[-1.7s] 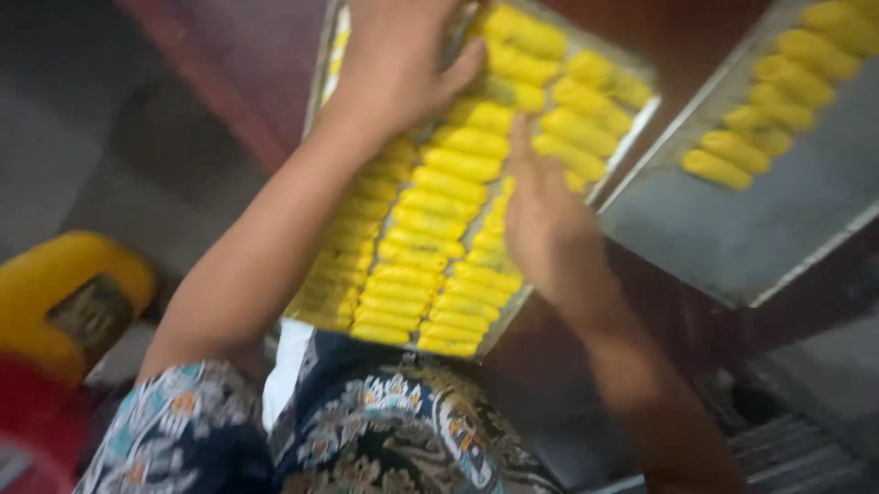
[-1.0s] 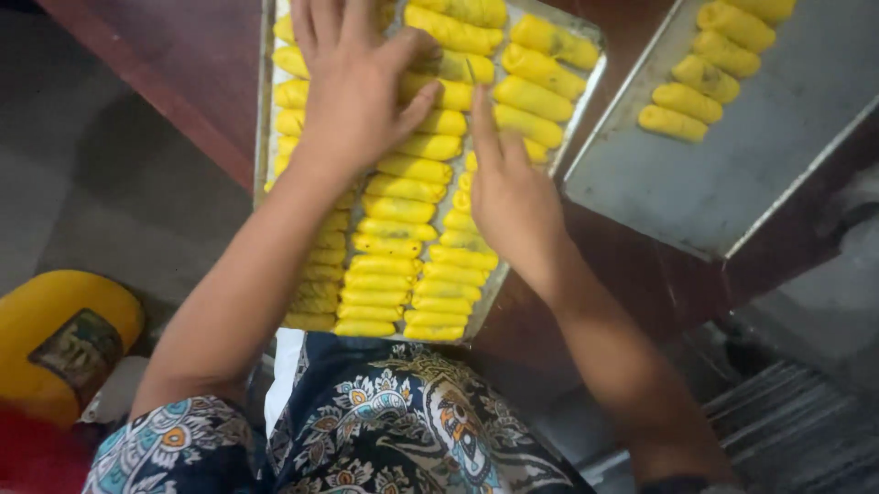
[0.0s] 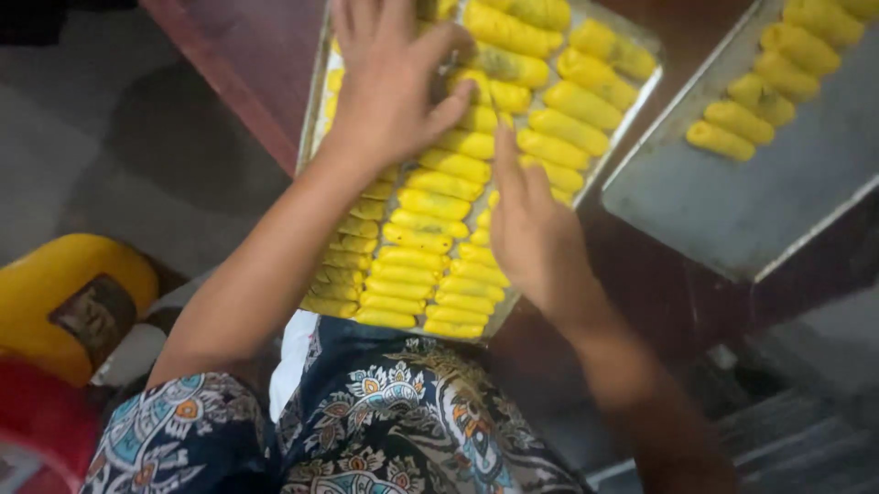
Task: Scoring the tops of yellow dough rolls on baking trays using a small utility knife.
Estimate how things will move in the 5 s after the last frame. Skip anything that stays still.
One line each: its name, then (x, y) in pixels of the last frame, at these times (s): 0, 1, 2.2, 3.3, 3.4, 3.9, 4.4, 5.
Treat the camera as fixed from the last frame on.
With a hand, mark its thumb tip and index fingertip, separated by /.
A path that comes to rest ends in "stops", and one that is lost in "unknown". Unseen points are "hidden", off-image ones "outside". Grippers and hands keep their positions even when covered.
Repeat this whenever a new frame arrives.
small yellow utility knife: (499, 118) (487, 136) (480, 187) (449, 197) (437, 174) (456, 221) (444, 235) (428, 246)
left hand: (457, 92)/(450, 56) (452, 143)/(446, 112) (439, 186)/(436, 161) (416, 191)/(413, 160) (413, 189)/(411, 157) (418, 228)/(416, 206) (406, 231)/(398, 207) (388, 234)/(381, 206)
right hand: (498, 196)/(501, 125) (487, 218)/(496, 153) (481, 256)/(487, 197) (457, 267)/(454, 205) (447, 255)/(447, 195) (463, 292)/(462, 238) (456, 302)/(453, 251) (438, 309)/(430, 254)

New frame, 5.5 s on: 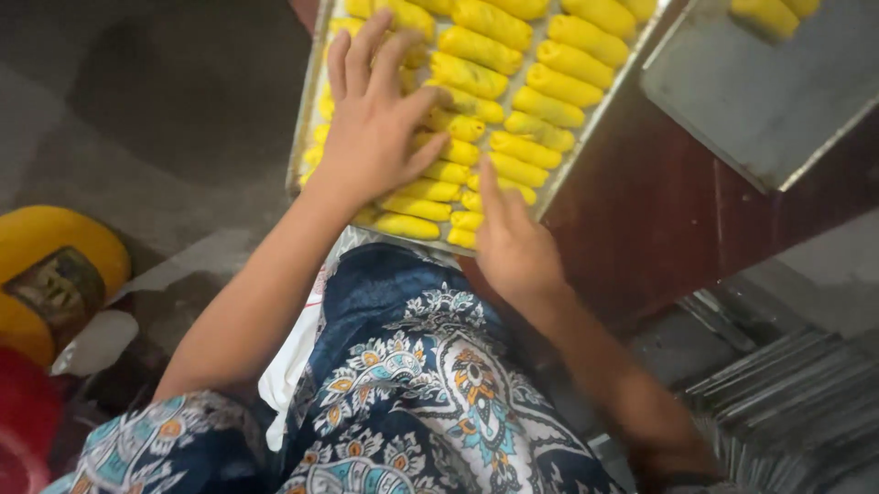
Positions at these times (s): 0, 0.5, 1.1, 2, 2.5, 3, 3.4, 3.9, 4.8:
small yellow utility knife: (483, 151) (463, 136) (456, 177) (468, 219) (437, 206) (411, 183) (455, 231) (431, 221) (411, 233)
left hand: (435, 134)/(435, 102) (428, 152)/(423, 118) (410, 149)/(407, 115) (417, 195)/(412, 164) (400, 198)/(390, 164) (393, 185)/(382, 162) (408, 220)/(403, 195) (411, 237)/(402, 213) (380, 235)/(372, 215)
right hand: (487, 221)/(488, 161) (470, 219)/(472, 154) (463, 244)/(460, 181) (472, 282)/(470, 226) (449, 268)/(441, 209) (429, 257)/(422, 198) (462, 291)/(460, 239) (440, 279)/(437, 230) (423, 287)/(417, 240)

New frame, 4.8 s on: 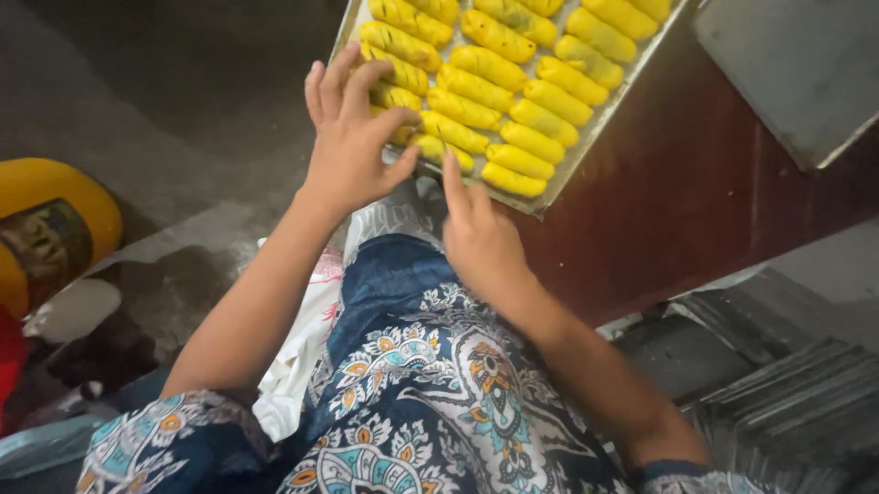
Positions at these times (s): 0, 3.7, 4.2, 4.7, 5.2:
small yellow utility knife: (448, 150) outside outside outside outside
left hand: (414, 151)/(409, 125) outside unknown
right hand: (451, 217)/(455, 154) (708, 7)/outside (696, 30)/outside (709, 9)/outside (702, 40)/outside

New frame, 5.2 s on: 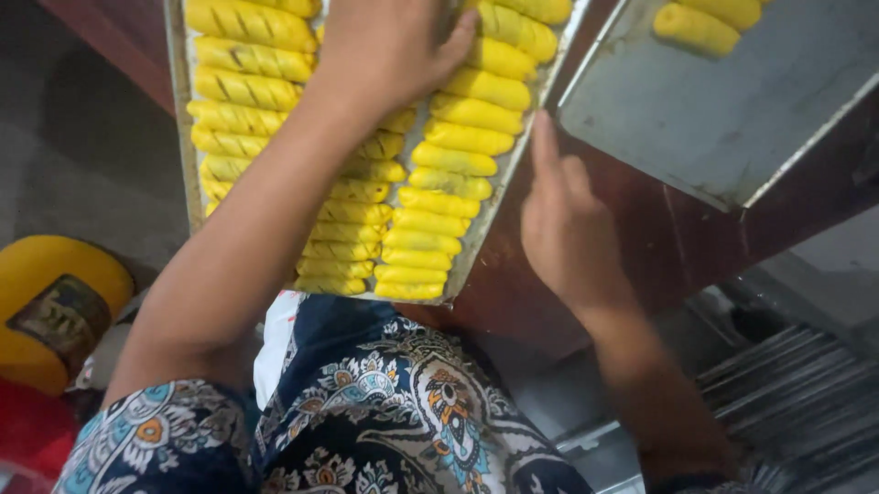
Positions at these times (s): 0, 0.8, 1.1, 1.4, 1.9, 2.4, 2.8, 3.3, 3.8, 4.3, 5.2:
small yellow utility knife: (540, 107) (516, 74) (508, 115) (493, 119) (493, 150) (506, 172) (490, 154) (468, 164) (485, 181) (473, 183) (432, 192)
left hand: (472, 24)/(441, 6) (466, 93)/(463, 36) (458, 90)/(451, 29) (447, 78)/(442, 35) (430, 88)/(429, 33) (449, 141)/(449, 102) (441, 138)/(439, 102) (424, 138)/(410, 102) (440, 192)/(440, 160) (427, 194)/(422, 159) (404, 185)/(396, 150)
right hand: (538, 190)/(545, 115) (512, 161)/(524, 84) (513, 200)/(515, 129) (500, 206)/(501, 130) (502, 228)/(501, 157) (512, 245)/(512, 183) (498, 229)/(495, 163) (477, 237)/(472, 175) (487, 243)/(489, 191) (477, 251)/(479, 193) (448, 263)/(440, 205)

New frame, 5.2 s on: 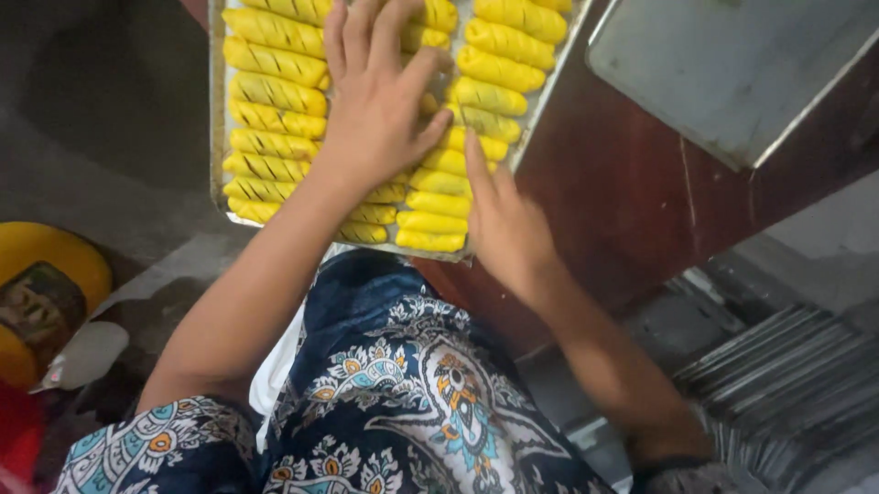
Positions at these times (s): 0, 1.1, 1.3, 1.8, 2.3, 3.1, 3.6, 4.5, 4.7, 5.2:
small yellow utility knife: (467, 125) (482, 177) (490, 195) (464, 169) (491, 226) (470, 233) (456, 239) (463, 246) (462, 245) (469, 264)
left hand: (441, 115)/(439, 69) (444, 171)/(441, 135) (440, 171)/(440, 134) (427, 166)/(426, 132) (428, 192)/(428, 162) (430, 214)/(423, 179) (417, 207)/(407, 180) (436, 261)/(435, 229) stops
right hand: (478, 204)/(476, 137) (483, 240)/(489, 183) (495, 260)/(496, 202) (472, 237)/(472, 178) (493, 285)/(497, 236) (478, 297)/(474, 241) (466, 302)/(462, 246) (465, 303)/(467, 256) (466, 300)/(467, 256) (468, 315)/(472, 274)

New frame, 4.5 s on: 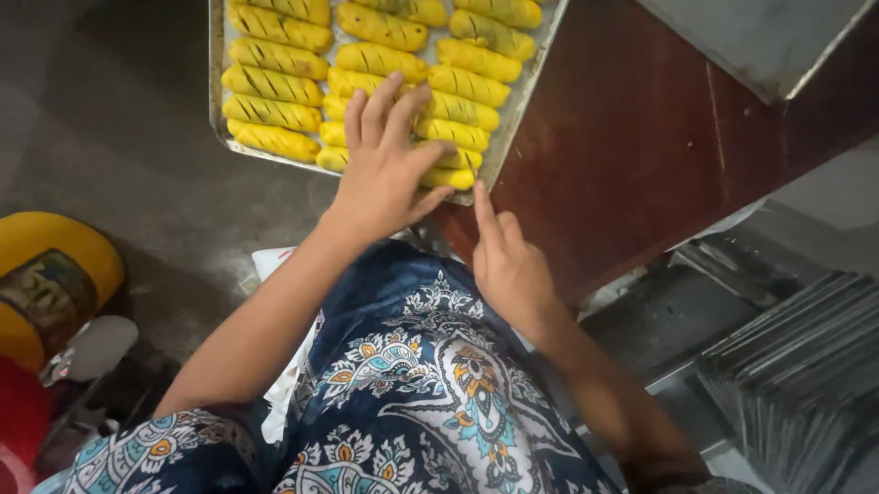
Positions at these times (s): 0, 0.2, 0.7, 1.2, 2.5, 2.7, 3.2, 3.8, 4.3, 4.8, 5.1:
metal baking tray full of yellow dough rolls: (385, 30) (385, 30) (385, 30) (385, 30) outside outside outside outside stops
metal baking tray with one row of dough rolls: (769, 19) (769, 19) (769, 19) (769, 19) (769, 19) (769, 19) (769, 19) (769, 19) (778, 85) (616, 209) (636, 181)
small yellow utility knife: (477, 178) (476, 179) (482, 204) (475, 207) (540, 261) (503, 219) (447, 106) (725, 109) (634, 240) (619, 295) (686, 93)
left hand: (448, 193)/(447, 154) (446, 194)/(447, 153) (449, 193)/(445, 149) (437, 188)/(431, 147) (251, 102)/(203, 58) (129, 8)/(167, 17) outside (618, 73)/(680, 24) (550, 227)/(583, 192) (457, 336)/(477, 319) (624, 76)/(672, 29)
right hand: (479, 243)/(481, 187) (479, 242)/(481, 188) (482, 262)/(486, 213) (477, 266)/(479, 215) (533, 275)/(545, 239) (491, 234)/(505, 206) (443, 117)/(443, 81) (720, 122)/(749, 82) (631, 248)/(646, 228) (614, 308)/(618, 281) (646, 163)/(695, 102)

